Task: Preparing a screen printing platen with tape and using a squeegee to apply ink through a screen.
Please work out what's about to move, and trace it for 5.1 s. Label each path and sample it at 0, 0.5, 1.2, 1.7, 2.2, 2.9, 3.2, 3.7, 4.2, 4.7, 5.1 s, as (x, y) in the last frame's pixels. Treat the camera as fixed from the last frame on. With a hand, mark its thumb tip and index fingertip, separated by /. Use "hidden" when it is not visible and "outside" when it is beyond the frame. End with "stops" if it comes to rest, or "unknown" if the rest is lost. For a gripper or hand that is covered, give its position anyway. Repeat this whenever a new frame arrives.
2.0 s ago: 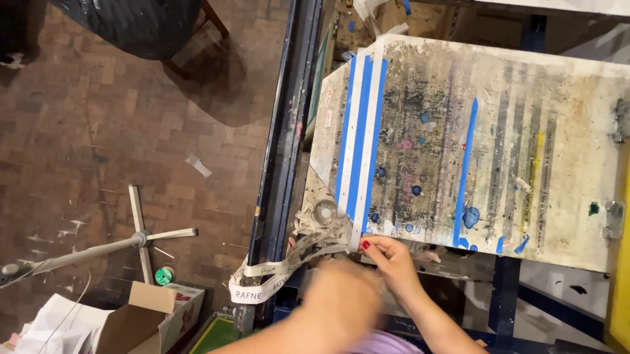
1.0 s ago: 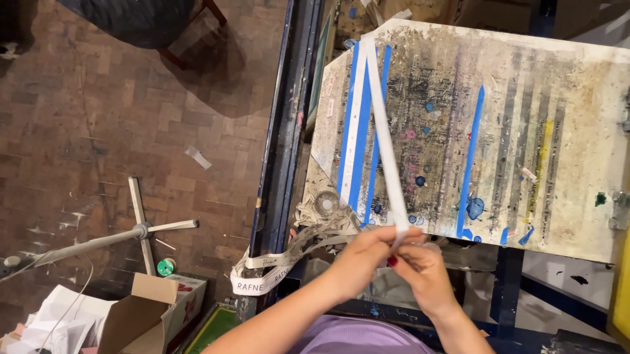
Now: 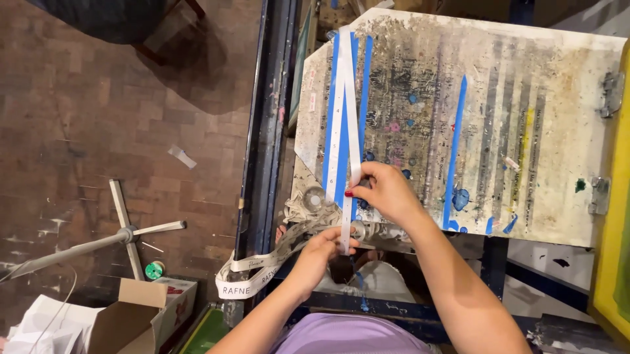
white satin ribbon: (353, 138) (353, 139) (351, 137) (359, 126) (358, 122) (358, 122) (358, 120) (357, 120) (356, 122) (355, 126) (356, 130)
left hand: (335, 247)/(355, 230) (333, 247)/(354, 234) (326, 227)/(330, 195) (383, 52)/(384, 57) (371, 39)/outside (372, 37)/(372, 18) (371, 35)/(369, 19) (367, 34)/(367, 10) (367, 36)/(363, 7) (366, 41)/(363, 45) (357, 104)/(368, 42)
right hand: (347, 190)/(352, 190) (346, 191)/(352, 189) (346, 197)/(353, 191) (349, 196)/(364, 153) (353, 193)/(365, 143) (352, 196)/(358, 145) (352, 196)/(359, 144) (352, 195)/(358, 145) (352, 196)/(360, 145) (352, 198)/(356, 146) (358, 197)/(348, 150)

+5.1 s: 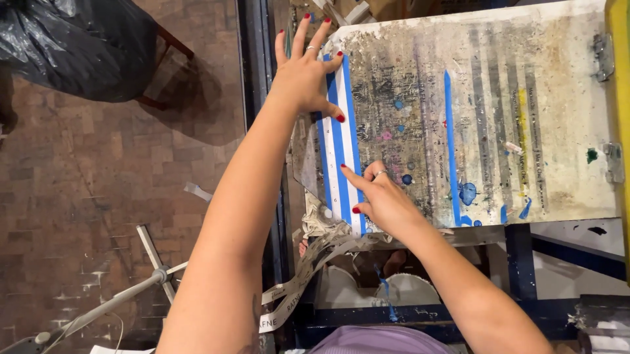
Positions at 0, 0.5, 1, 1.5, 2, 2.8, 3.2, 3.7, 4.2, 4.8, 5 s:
left hand: (343, 120)/(342, 59) (356, 112)/(343, 56) (353, 114)/(343, 56) (355, 107)/(344, 57) (350, 106)/(344, 58) (353, 128)/(341, 48) (347, 188)/(352, 178) (345, 228)/(352, 197) (313, 71)/(296, 43) (290, 40)/(279, 42) (301, 151)/(343, 157)
right hand: (362, 209)/(344, 165) (361, 207)/(355, 155) (360, 208)/(353, 153) (360, 208)/(354, 154) (359, 208)/(355, 153) (362, 209)/(353, 175) (380, 252)/(373, 228) (374, 244)/(369, 227) (345, 152)/(338, 147) (315, 100)/(315, 96) (326, 109)/(327, 108)

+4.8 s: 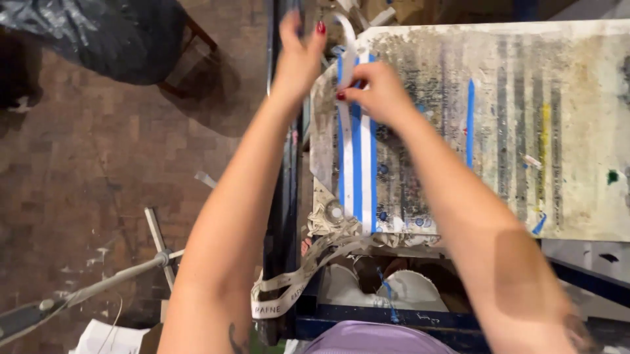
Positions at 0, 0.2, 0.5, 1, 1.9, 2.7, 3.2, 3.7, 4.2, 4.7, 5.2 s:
white satin ribbon: (348, 138) (344, 143) (345, 156) (336, 168) (337, 164) (342, 149) (358, 121) (358, 123) (357, 125) stops
left hand: (324, 31)/(312, 33) (328, 138)/(365, 149) (325, 224)/(353, 227) (338, 248)/(351, 251) (337, 250)/(350, 249) (352, 128)/(357, 128) (354, 60)/outside (357, 62)/(350, 10) (357, 62)/(348, 55) (349, 117)/(352, 68) (360, 113)/(343, 79)
right hand: (341, 92)/(342, 88) (356, 100)/(357, 98) (355, 182)/(356, 172) (347, 198)/(353, 198) (347, 196)/(351, 195) (351, 198)/(351, 182) (352, 196)/(359, 144) (353, 198)/(355, 153) (357, 195)/(348, 156) (355, 195)/(354, 150) (355, 197)/(356, 148)

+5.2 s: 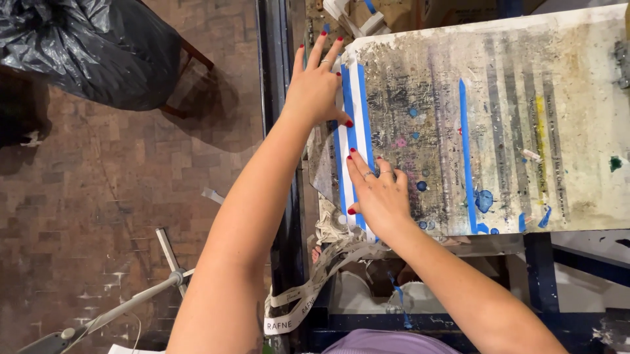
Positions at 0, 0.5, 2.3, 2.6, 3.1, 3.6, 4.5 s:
yellow-green printing screen with metal frame: hidden hidden (438, 185) (442, 197) (437, 178) stops
ink-stained metal squeegee: hidden hidden outside outside outside outside (343, 95)
left hand: (351, 124)/(331, 93) (350, 130)/(336, 83) (203, 332)/(205, 321) (224, 323)/(228, 316) unknown
right hand: (354, 207)/(351, 159) (353, 207)/(349, 159) (439, 300)/(432, 306) (420, 301)/(415, 298) outside outside (350, 110)/(356, 81)

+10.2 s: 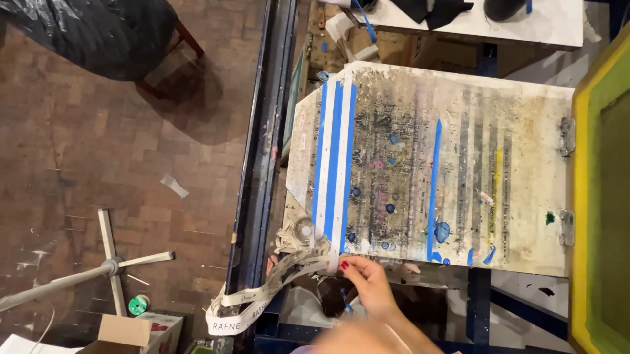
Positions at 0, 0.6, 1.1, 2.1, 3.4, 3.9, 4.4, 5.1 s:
white satin ribbon: (342, 162) (337, 168) (361, 172) (335, 177) (334, 174) (336, 169) (344, 163) (343, 162)
right hand: (341, 264)/(332, 263) (337, 268)/(331, 269) (376, 297)/(371, 291) (333, 232)/(341, 229) (335, 228)/(341, 221) (335, 228)/(339, 203) (339, 231)/(351, 181) (340, 234)/(342, 184)

